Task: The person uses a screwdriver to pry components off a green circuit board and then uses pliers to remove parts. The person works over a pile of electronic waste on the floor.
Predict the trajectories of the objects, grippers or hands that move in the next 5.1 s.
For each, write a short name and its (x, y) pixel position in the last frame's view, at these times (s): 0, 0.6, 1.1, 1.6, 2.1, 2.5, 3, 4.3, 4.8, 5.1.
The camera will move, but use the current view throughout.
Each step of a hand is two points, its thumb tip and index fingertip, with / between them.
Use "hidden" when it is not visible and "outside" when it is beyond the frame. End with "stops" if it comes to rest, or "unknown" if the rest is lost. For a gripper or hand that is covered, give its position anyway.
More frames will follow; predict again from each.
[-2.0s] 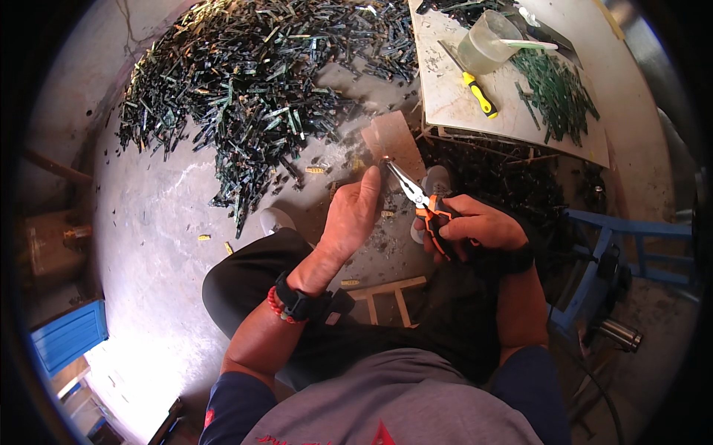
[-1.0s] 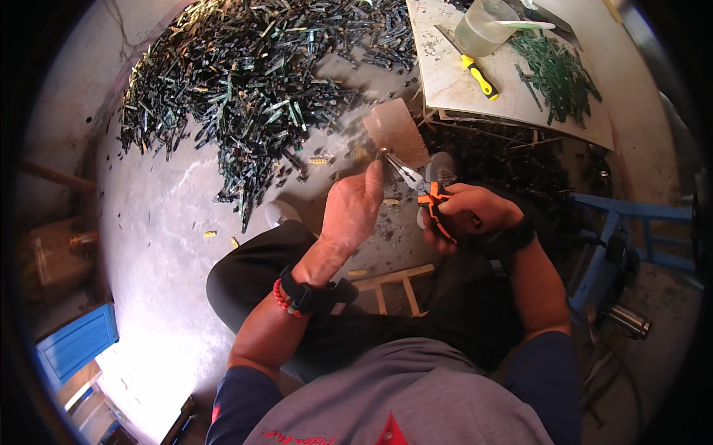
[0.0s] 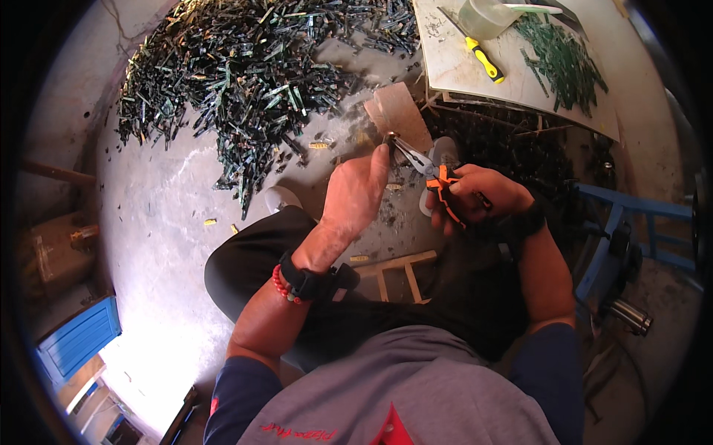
orange and black needle-nose pliers: (437, 177) (429, 186) (426, 185) (425, 183) (428, 181) (428, 180) (415, 179) (424, 156) (425, 151) (416, 160)
narrow dark circuit board strip: (389, 149) (381, 160) (384, 153) (385, 151) (385, 151) (386, 147) (373, 141) stops
left hand: (382, 150)/(376, 181) (382, 164)/(372, 192) (379, 150)/(375, 193) (379, 152)/(375, 193) (381, 154)/(376, 188) (380, 148)/(377, 185) (364, 138)/(378, 186) (368, 136)/(375, 181) stops
right hand: (457, 190)/(435, 206) (438, 198)/(434, 217) (425, 205)/(429, 214) (430, 194)/(425, 212) (434, 185)/(426, 204) (434, 180)/(426, 207) (423, 179)/(413, 210) (428, 174)/(441, 135) (431, 168)/(447, 129) (419, 178)/(429, 150)

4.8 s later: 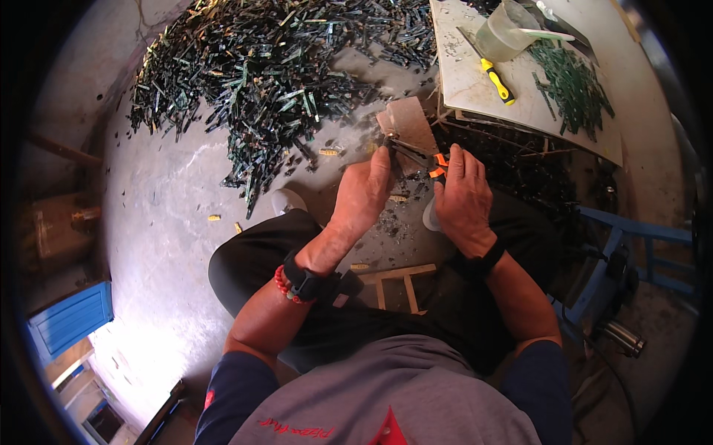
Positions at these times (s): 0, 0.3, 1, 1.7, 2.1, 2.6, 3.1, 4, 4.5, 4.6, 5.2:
orange and black needle-nose pliers: (436, 166) (426, 173) (428, 179) (435, 165) (435, 164) (437, 163) (438, 162) (431, 162) (432, 162) (432, 165) (425, 188)
left hand: (383, 147)/(387, 189) (384, 149)/(387, 191) (379, 144)/(388, 179) (379, 145)/(387, 182) (377, 146)/(387, 183) (376, 145)/(385, 187) (378, 146)/(386, 186) (384, 145)/(390, 184) (390, 156)/(388, 186) (392, 157)/(387, 187) (402, 163)/(393, 186)
right hand: (440, 183)/(458, 146) (427, 191)/(439, 165) (428, 206)/(428, 194) (447, 186)/(456, 146) (442, 188)/(454, 150) (449, 180)/(459, 144) (458, 171)/(461, 144) (451, 167)/(456, 146) (453, 168)/(456, 155) (455, 172)/(457, 162) (430, 214)/(430, 205)

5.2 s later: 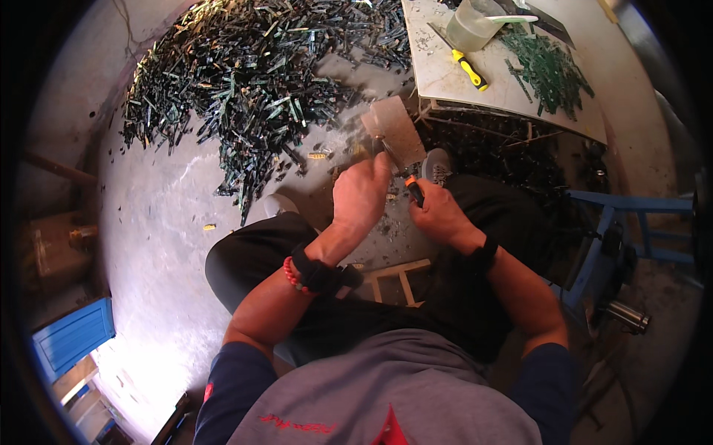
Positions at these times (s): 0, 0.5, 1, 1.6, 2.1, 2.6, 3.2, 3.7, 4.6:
orange and black needle-nose pliers: (408, 179) (413, 174) (412, 169) (414, 171) (406, 174) (410, 172) (413, 167) (416, 164) (415, 174)
right hand: (415, 203)/(415, 196) (417, 196)/(421, 171) (416, 192)/(420, 179) (417, 192)/(425, 169) (409, 196)/(416, 175) (413, 194)/(422, 174) (422, 184)/(430, 169) (431, 169)/(434, 161) (413, 200)/(401, 198)

